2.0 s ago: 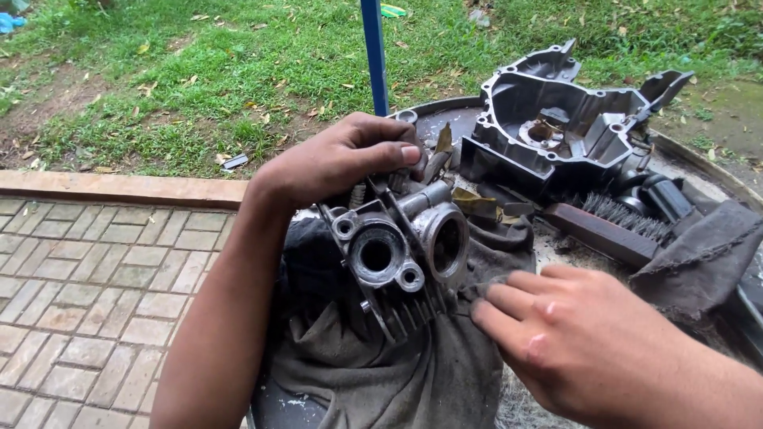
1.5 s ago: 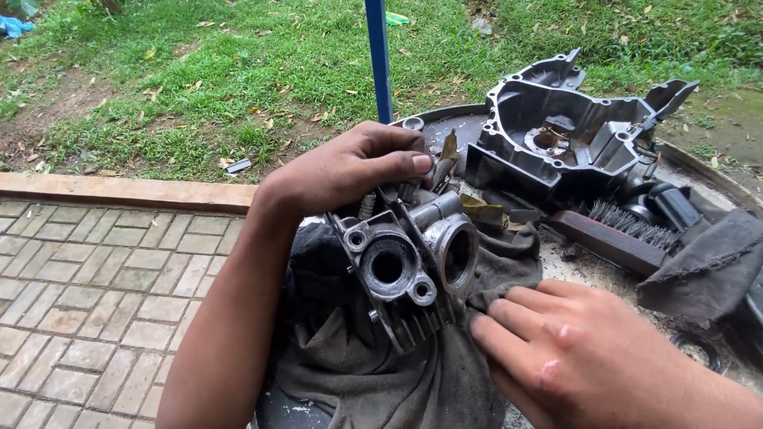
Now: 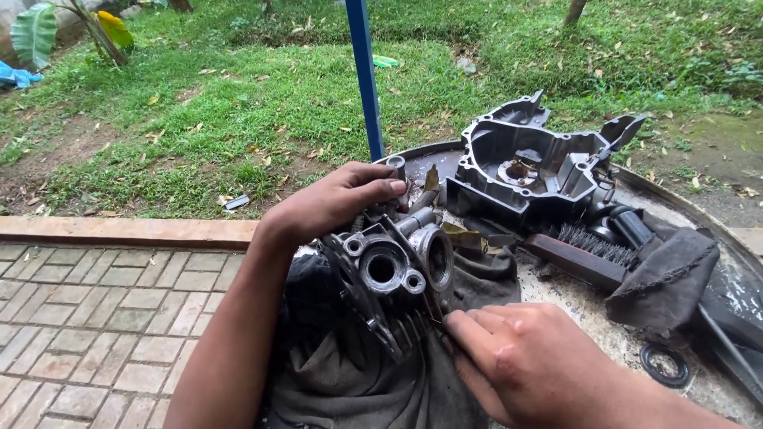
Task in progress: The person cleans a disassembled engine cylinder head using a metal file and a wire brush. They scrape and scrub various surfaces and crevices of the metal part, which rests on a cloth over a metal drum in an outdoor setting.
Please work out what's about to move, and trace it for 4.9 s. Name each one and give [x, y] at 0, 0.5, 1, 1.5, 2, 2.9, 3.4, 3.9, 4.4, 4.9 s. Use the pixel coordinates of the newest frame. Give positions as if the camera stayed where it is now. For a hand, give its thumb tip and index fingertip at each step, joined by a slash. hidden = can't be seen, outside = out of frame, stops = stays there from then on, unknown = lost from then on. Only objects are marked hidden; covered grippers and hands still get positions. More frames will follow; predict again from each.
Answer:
engine cylinder head: [389, 272] [386, 274] [388, 277] [387, 282] [388, 284] [384, 291] [383, 294] stops
flat metal scraper blade: [439, 325] hidden hidden hidden [549, 392] stops
small dark rag: [665, 281] [665, 281] [665, 281] [665, 281] [665, 281] [667, 246] [576, 213] [601, 232] stops
long metal rod tool with black handle: [708, 317] [708, 317] [708, 317] [708, 317] [708, 317] [735, 199] [615, 239] [649, 254] stops
wooden-handled wire brush: [603, 269] [603, 269] [603, 269] [603, 269] [603, 269] [603, 269] [603, 269] [623, 275] [641, 288] [641, 288]
left hand: [400, 188]/[402, 174] [403, 190]/[410, 191] [404, 193]/[410, 197] [409, 194]/[405, 211] [409, 198]/[411, 211] [403, 204]/[413, 212] [401, 206]/[414, 221] [405, 207]/[421, 193] [403, 205]/[416, 220] [403, 208]/[413, 221]
right hand: [462, 358]/[470, 350] [475, 363]/[473, 358] [462, 367]/[454, 345] [471, 388]/[490, 377] [678, 255]/[687, 236] outside [677, 275]/[667, 244] [603, 303]/[574, 267] [576, 324]/[565, 302] [576, 322]/[582, 309]

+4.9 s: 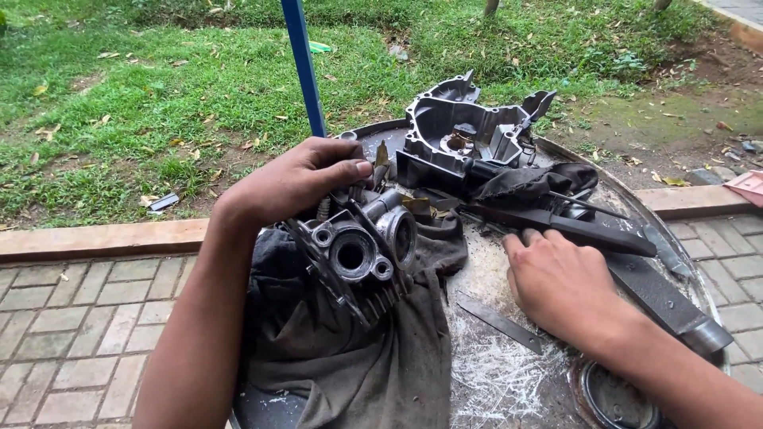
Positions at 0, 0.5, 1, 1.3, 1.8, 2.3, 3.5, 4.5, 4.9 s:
thin metal-handled brush: hidden [491, 267] [506, 309] [473, 313] [457, 355] [450, 344] [453, 336] [468, 339] [473, 323]
left hand: [366, 169]/[375, 183] [370, 167]/[376, 175] [366, 165]/[371, 178] [365, 165]/[365, 183] [369, 172]/[377, 179] [368, 171]/[361, 148] [363, 171]/[360, 145] [368, 169]/[360, 151] [370, 176]/[371, 189]
right hand: [514, 263]/[518, 253] [499, 279]/[499, 270] [526, 343]/[521, 318] [417, 324]/[424, 315] [420, 338]/[445, 353] [418, 332]/[437, 336] [414, 334]/[441, 333] [428, 324]/[447, 327] [425, 308]/[454, 314]

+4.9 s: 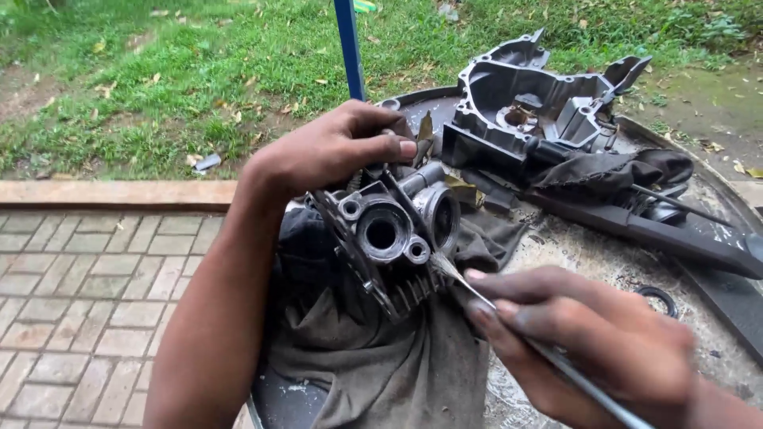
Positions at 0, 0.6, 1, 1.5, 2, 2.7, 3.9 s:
thin metal-handled brush: [534, 346] [528, 365] [504, 361] [523, 350] [499, 360] [456, 346] [452, 354]
left hand: [416, 150]/[415, 164] [421, 150]/[425, 158] [421, 144]/[427, 155] [426, 153]/[425, 164] [430, 155]/[426, 169] [430, 152]/[422, 120] [438, 156]/[437, 143]
right hand: [472, 318]/[509, 331] [471, 329]/[496, 339] [470, 356]/[482, 353] [460, 326]/[488, 329] [464, 346]/[473, 351] [476, 386]/[464, 364] [464, 373]/[456, 365]

